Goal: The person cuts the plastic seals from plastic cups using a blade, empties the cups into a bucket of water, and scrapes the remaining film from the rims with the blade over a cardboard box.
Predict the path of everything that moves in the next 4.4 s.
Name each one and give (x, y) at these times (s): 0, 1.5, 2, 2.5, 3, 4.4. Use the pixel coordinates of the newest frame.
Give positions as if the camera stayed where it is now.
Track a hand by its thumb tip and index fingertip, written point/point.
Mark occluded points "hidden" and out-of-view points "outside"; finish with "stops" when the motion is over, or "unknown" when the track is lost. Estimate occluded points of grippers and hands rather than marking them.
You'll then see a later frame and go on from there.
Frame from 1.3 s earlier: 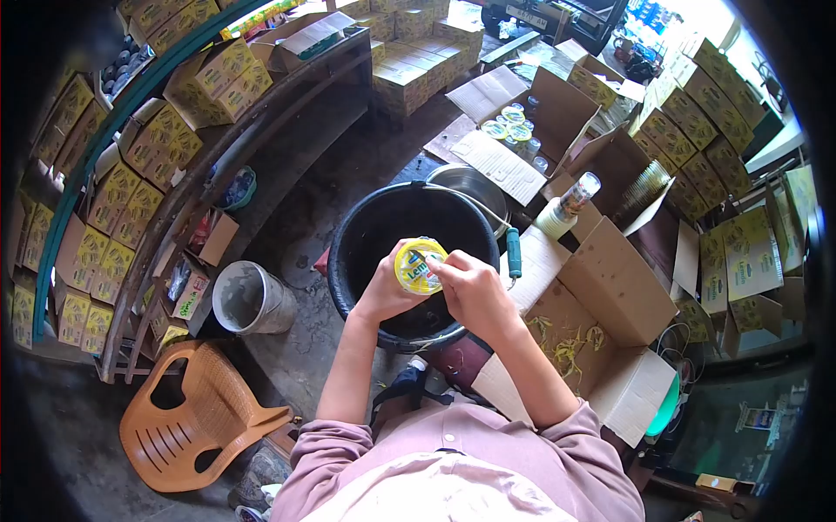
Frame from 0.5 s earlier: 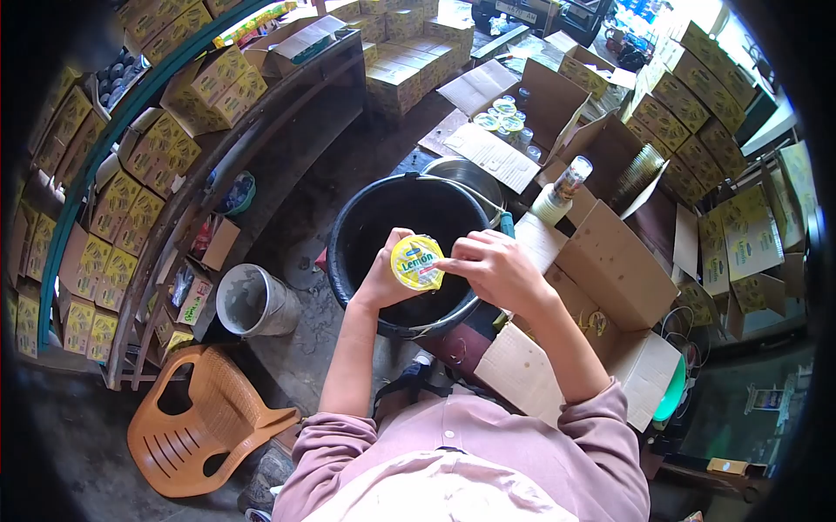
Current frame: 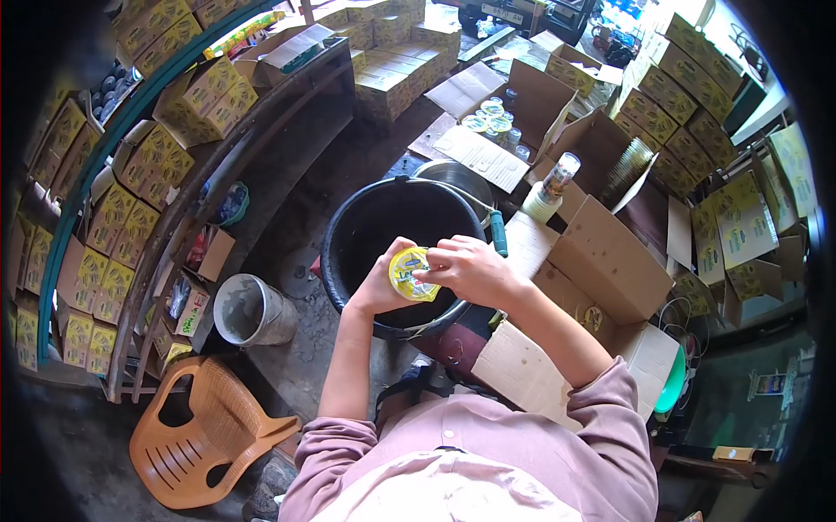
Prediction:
clear plastic cup with yellow seal: (413, 274) (416, 272) (414, 265) (373, 244) (376, 245) (392, 302)
flat metal blade: (415, 275) (423, 271) (480, 259) (567, 325) (593, 330) (604, 336)
left hand: (430, 301)/(421, 251) (434, 293)/(421, 252) (423, 280)/(412, 247) (387, 260)/(388, 250) (388, 278)/(384, 249) (392, 317)/(382, 299)
right hand: (446, 284)/(420, 280) (441, 281)/(428, 276) (510, 275)/(496, 265) (567, 336)/(575, 324) (590, 343)/(599, 334) (602, 347)/(615, 335)

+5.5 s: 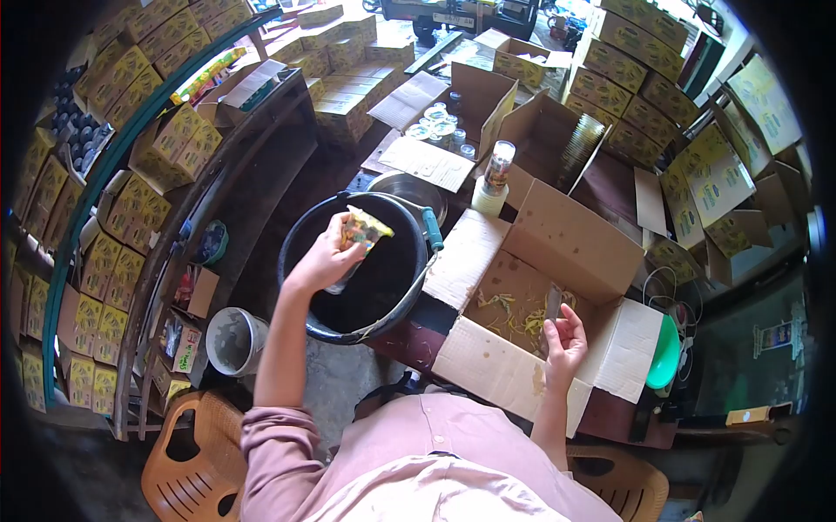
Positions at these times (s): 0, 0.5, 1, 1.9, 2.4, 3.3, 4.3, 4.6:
clear plastic cup with yellow seal: (353, 245) (491, 264) (518, 303) (522, 323) (525, 317) (535, 319) (539, 312) (538, 323)
flat metal blade: (553, 307) (577, 288) (547, 311) (545, 318) (552, 315) (557, 320) (564, 311) (559, 323)
left hand: (363, 248)/(359, 222) (501, 295)/(486, 240) (508, 332)/(509, 276) (517, 344)/(521, 293) (520, 346)/(527, 296) (525, 359)/(545, 299) (526, 349)/(543, 302) (517, 360)/(543, 328)
right hand: (547, 323)/(562, 307) (568, 303)/(586, 290) (568, 325)/(570, 321) (562, 330)/(565, 322) (564, 323)/(574, 302) (577, 318)/(605, 294) (583, 309)/(613, 283) (579, 313)/(599, 289)

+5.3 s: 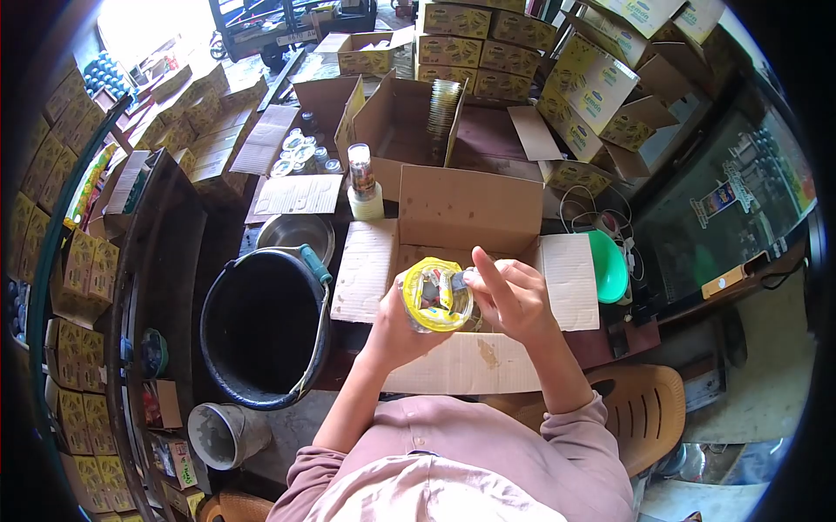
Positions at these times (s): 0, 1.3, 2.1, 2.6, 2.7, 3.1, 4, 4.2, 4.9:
clear plastic cup with yellow seal: (436, 296) (447, 312) (438, 331) (441, 304) (440, 305) (452, 321) (445, 333) (443, 334) (430, 282)
flat metal blade: (456, 282) (461, 301) (461, 301) (457, 298) (456, 293) (455, 305) (460, 304) (458, 302) (496, 269)
left hand: (452, 327)/(427, 271) (449, 354)/(458, 297) (412, 359)/(469, 323) (462, 332)/(439, 278) (460, 331)/(438, 280) (461, 361)/(465, 307) (424, 373)/(467, 360) (412, 371)/(464, 367) (431, 307)/(426, 263)
right hand: (473, 280)/(475, 246) (489, 296)/(492, 265) (467, 305)/(477, 269) (477, 287)/(477, 253) (478, 290)/(476, 256) (478, 298)/(483, 269) (471, 300)/(479, 272) (465, 300)/(472, 278) (511, 274)/(509, 250)

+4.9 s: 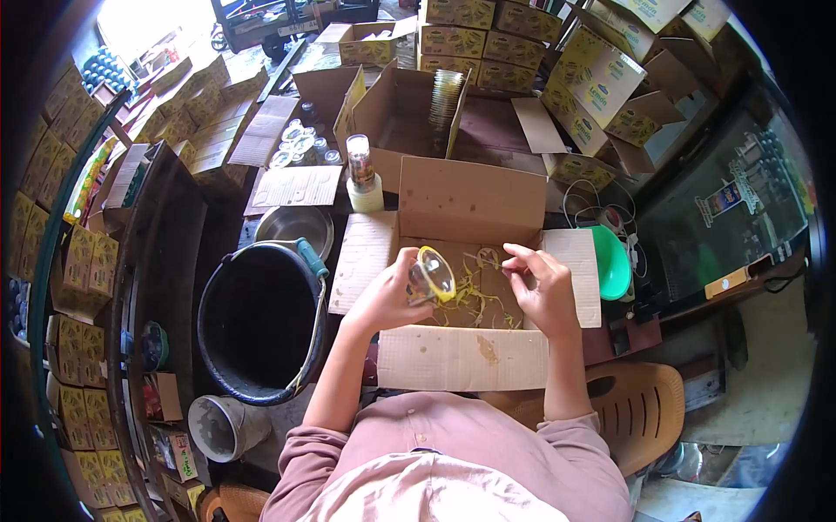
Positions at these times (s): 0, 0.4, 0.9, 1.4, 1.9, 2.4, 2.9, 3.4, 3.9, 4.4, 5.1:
clear plastic cup with yellow seal: (428, 278) (421, 289) (427, 252) (298, 260) (269, 293) (280, 281) (355, 256) (447, 275) (458, 282) (461, 305) (439, 288)
flat metal blade: (496, 266) (509, 283) (503, 287) (507, 284) (485, 284) (484, 283) (515, 287) (547, 311) (531, 285) (493, 299) (517, 272)
left hand: (430, 303)/(425, 258) (435, 312)/(418, 256) (420, 265)/(419, 221) (329, 270)/(288, 241) (251, 310)/(267, 274) (265, 293)/(278, 266) (344, 255)/(338, 240) (430, 273)/(448, 270) (452, 274)/(456, 272) (463, 292)/(465, 303) (430, 276)/(432, 284)
right hand: (512, 272)/(510, 247) (507, 299)/(519, 278) (516, 305)/(534, 281) (512, 311)/(532, 288) (492, 310)/(509, 283) (492, 307)/(509, 281) (519, 314)/(542, 291) (546, 338)/(570, 320) (542, 307)/(561, 287) (493, 302)/(525, 275) (531, 280)/(553, 278)

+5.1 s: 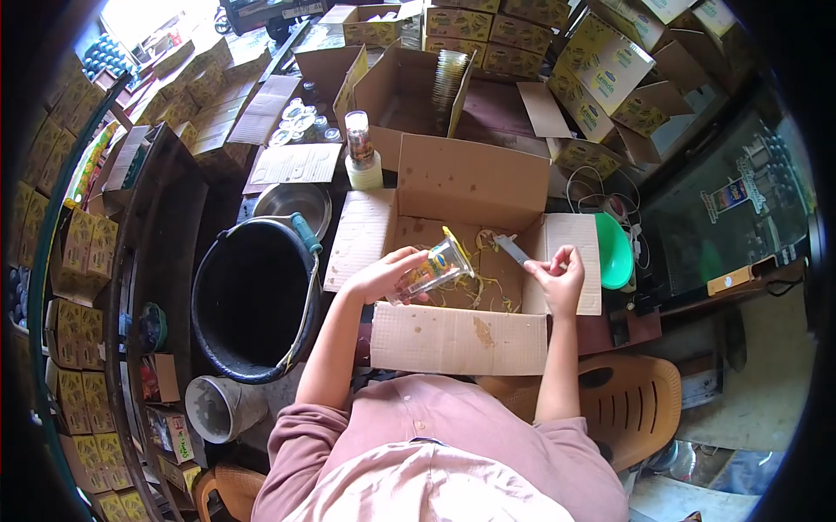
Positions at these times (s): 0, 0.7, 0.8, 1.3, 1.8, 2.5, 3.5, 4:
clear plastic cup with yellow seal: (435, 266) (379, 285) (371, 288) (375, 295) (377, 292) (395, 300) (412, 301) (416, 306)
flat metal blade: (516, 253) (477, 277) (479, 269) (434, 298) (404, 289) (410, 291) (440, 293) (438, 293)
left hand: (425, 253)/(428, 262) (414, 305)/(371, 258) (406, 308)/(369, 260) (398, 309)/(350, 258) (387, 311)/(354, 249) (401, 321)/(372, 254) (417, 318)/(393, 251) (418, 320)/(396, 255)
right hand: (530, 262)/(553, 261) (477, 292)/(474, 260) (468, 293)/(466, 254) (467, 288)/(457, 280) (442, 291)/(428, 280) (448, 287)/(436, 277) (473, 291)/(466, 282) (470, 299)/(459, 286)

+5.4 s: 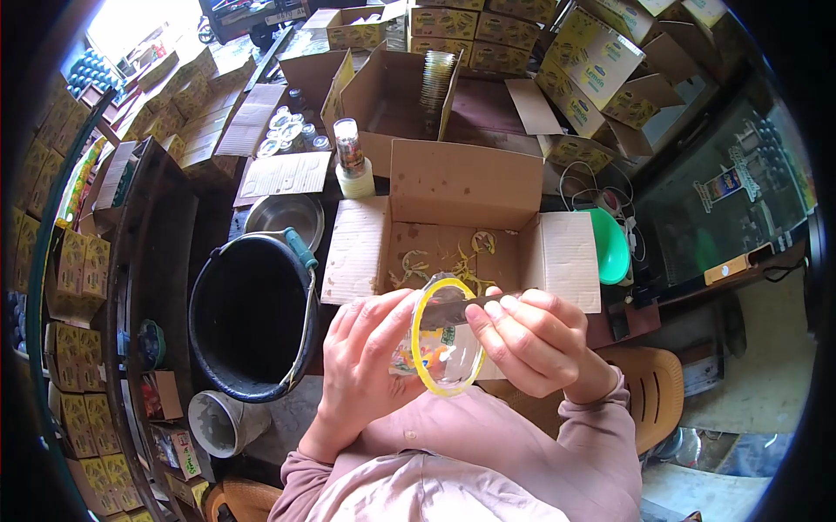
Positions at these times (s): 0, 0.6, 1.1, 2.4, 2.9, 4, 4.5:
flat metal blade: (460, 312) (465, 317) (462, 325) (474, 322) (484, 320) (485, 314) (481, 314)
left hand: (448, 356)/(419, 297) (454, 362)/(428, 305) (453, 359)/(422, 297) (453, 370)/(411, 304) stops
right hand: (491, 309)/(480, 313) (498, 308)/(485, 317) (503, 318)/(488, 325) (516, 319)/(506, 322) (519, 320)/(511, 322) (517, 312)/(511, 316) (514, 313)/(509, 315)

